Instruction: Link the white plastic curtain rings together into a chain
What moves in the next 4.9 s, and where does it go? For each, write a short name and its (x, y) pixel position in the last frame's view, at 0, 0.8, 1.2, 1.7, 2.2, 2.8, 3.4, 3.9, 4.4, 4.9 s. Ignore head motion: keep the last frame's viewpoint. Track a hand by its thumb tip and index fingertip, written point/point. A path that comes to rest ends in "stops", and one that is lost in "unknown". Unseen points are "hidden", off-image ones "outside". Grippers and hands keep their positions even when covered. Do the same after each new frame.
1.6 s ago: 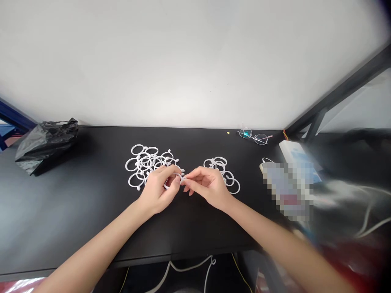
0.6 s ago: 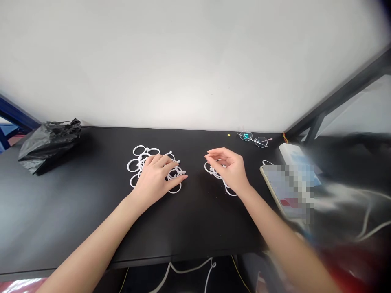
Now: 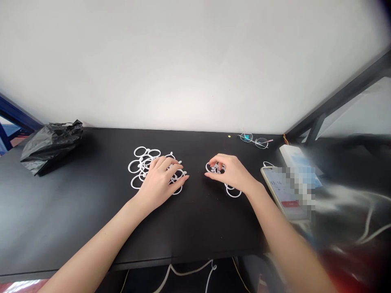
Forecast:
white plastic curtain ring: (211, 168) (201, 168) (198, 162) (193, 170) (186, 168) (182, 171) (177, 185) hidden hidden hidden
white plastic curtain ring: hidden (207, 175) (198, 173) (194, 184) (194, 184) (194, 184) (194, 184) (194, 185) (198, 177) (187, 175)
left hand: (185, 175)/(184, 170) (184, 175)/(187, 175) (186, 178)/(191, 167) (192, 184)/(196, 169) (189, 178)/(184, 181) (190, 177)/(182, 166) (179, 187)/(181, 187) (184, 173)/(171, 173) (183, 172)/(181, 165) (192, 187)/(192, 167)
right hand: (208, 173)/(210, 169) (205, 166)/(206, 165) (205, 160)/(204, 159) (198, 169)/(195, 168) (196, 174)/(196, 169) (194, 177)/(191, 173) (187, 190)/(184, 192) (190, 201)/(188, 191) (194, 187)/(193, 184) (196, 182)/(198, 180)

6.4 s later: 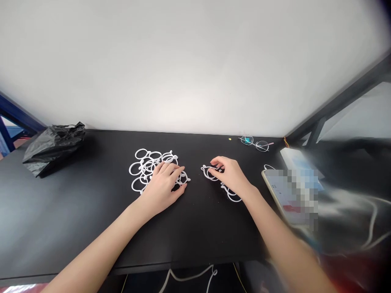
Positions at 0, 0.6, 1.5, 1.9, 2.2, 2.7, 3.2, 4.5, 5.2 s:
white plastic curtain ring: (213, 171) (203, 171) (196, 182) (193, 182) (186, 171) (183, 176) (182, 177) (185, 167) (185, 167)
white plastic curtain ring: (210, 174) (201, 184) (199, 204) (199, 204) (199, 204) (199, 204) (199, 204) (198, 183) (193, 185)
left hand: (184, 182)/(186, 169) (192, 185)/(193, 171) (192, 184)/(196, 182) (197, 192)/(196, 174) (189, 178)/(184, 163) (191, 181)/(190, 170) (189, 181)/(189, 172) (192, 184)/(190, 165) (199, 196)/(196, 179)
right hand: (211, 169)/(210, 166) (209, 165)/(206, 164) (199, 177)/(197, 177) (200, 177)/(194, 177) (196, 179)/(194, 173) (197, 181)/(194, 178) (197, 181)/(195, 181) stops

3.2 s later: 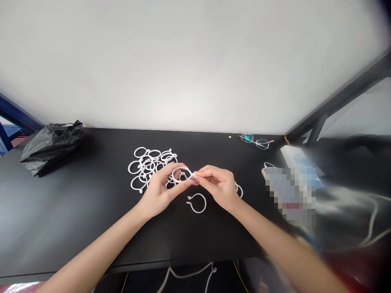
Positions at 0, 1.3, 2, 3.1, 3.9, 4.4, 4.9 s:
white plastic curtain ring: (181, 175) (184, 165) stops
white plastic curtain ring: (198, 203) (197, 181) (192, 184) (195, 190) (196, 194) (181, 169) hidden
left hand: (189, 180)/(188, 171) (191, 183)/(190, 163) (198, 195)/(196, 177) (199, 206)/(201, 187) (199, 210)/(200, 192) (186, 180)/(185, 166) (179, 173)/(178, 163)
right hand: (196, 180)/(194, 180) (198, 176)/(199, 179) (199, 179)/(196, 180) (202, 181)/(210, 196) (203, 184)/(205, 197) (213, 163)/(215, 175) (227, 197)/(227, 187)

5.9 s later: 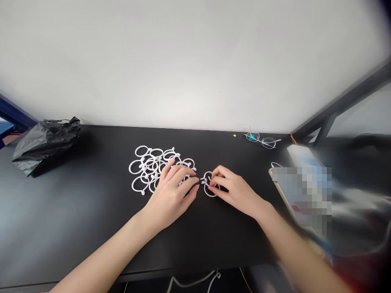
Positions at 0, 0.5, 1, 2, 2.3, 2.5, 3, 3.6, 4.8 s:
white plastic curtain ring: (210, 179) (208, 174) (208, 178) (203, 187) (203, 189) (204, 191) (207, 200) (208, 195) hidden
white plastic curtain ring: (211, 188) (209, 186) (211, 195) (223, 216) (223, 216) (223, 216) (223, 216) (223, 216) (216, 196)
left hand: (194, 184)/(199, 183) (203, 195)/(206, 175) (206, 195)/(200, 179) (209, 198)/(206, 174) (210, 200)/(209, 180) (210, 205)/(211, 183) (215, 215)/(219, 195) (213, 201)/(218, 199) (190, 181)/(192, 169)
right hand: (211, 187)/(213, 190) (213, 185)/(212, 186) (216, 186)/(213, 189) (211, 191)/(211, 195) (208, 197)/(209, 199) (208, 196)/(214, 193) (213, 189)/(225, 202) (215, 184)/(220, 202) (214, 196)/(217, 198)

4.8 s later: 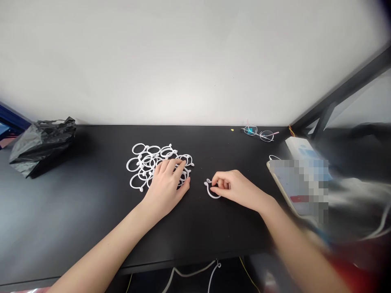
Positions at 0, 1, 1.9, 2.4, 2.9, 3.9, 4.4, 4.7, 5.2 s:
pile of white curtain rings: (158, 167) (158, 167) (158, 167) (158, 167) (158, 167) (194, 169) (193, 171) (191, 169) (196, 164)
white plastic curtain ring: (214, 190) (203, 183) (201, 187) hidden hidden hidden hidden hidden hidden
small bunch of white curtain rings: hidden hidden hidden hidden hidden hidden hidden (169, 170) (177, 175)
left hand: (188, 176)/(189, 164) (207, 194)/(210, 182) (206, 194)/(208, 185) (192, 177)/(195, 162) (165, 157)/(162, 146) (191, 179)/(195, 156) (167, 165)/(171, 163) (161, 180)/(179, 175) (170, 182)/(176, 183)
right hand: (212, 190)/(215, 191) (207, 183)/(203, 181) (206, 184)/(205, 183) (213, 175)/(210, 167) (204, 180)/(204, 166) (202, 182)/(198, 158) (205, 174)/(204, 160) (204, 173)/(205, 168) (196, 184)/(189, 181)

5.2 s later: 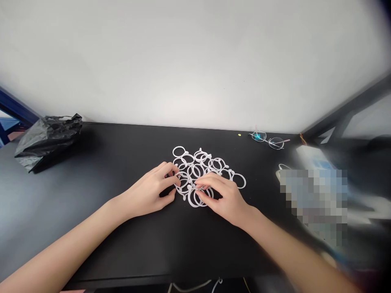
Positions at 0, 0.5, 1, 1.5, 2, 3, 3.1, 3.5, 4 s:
small bunch of white curtain rings: (180, 180) (176, 179) (164, 176) (180, 186) (181, 197) (186, 202) (186, 203) (190, 206) (191, 209)
small bunch of white curtain rings: (199, 195) (195, 198) (198, 192) (196, 184) (189, 196) (202, 200) (202, 200) (202, 203) (204, 207)
left hand: (173, 187)/(179, 188) (178, 182)/(176, 181) (169, 166)/(173, 156) (172, 173)/(192, 162) (175, 187)/(202, 186) (206, 255)/(223, 240) (206, 257)/(225, 237) (206, 262)/(221, 240) (209, 274)/(224, 246)
right hand: (201, 192)/(194, 188) (191, 210)/(200, 206) (199, 200)/(197, 197) (203, 195)/(200, 184) (200, 200)/(203, 175) (191, 216)/(195, 187) (192, 213)/(195, 189) (192, 206)/(193, 188) (189, 209)/(178, 199)

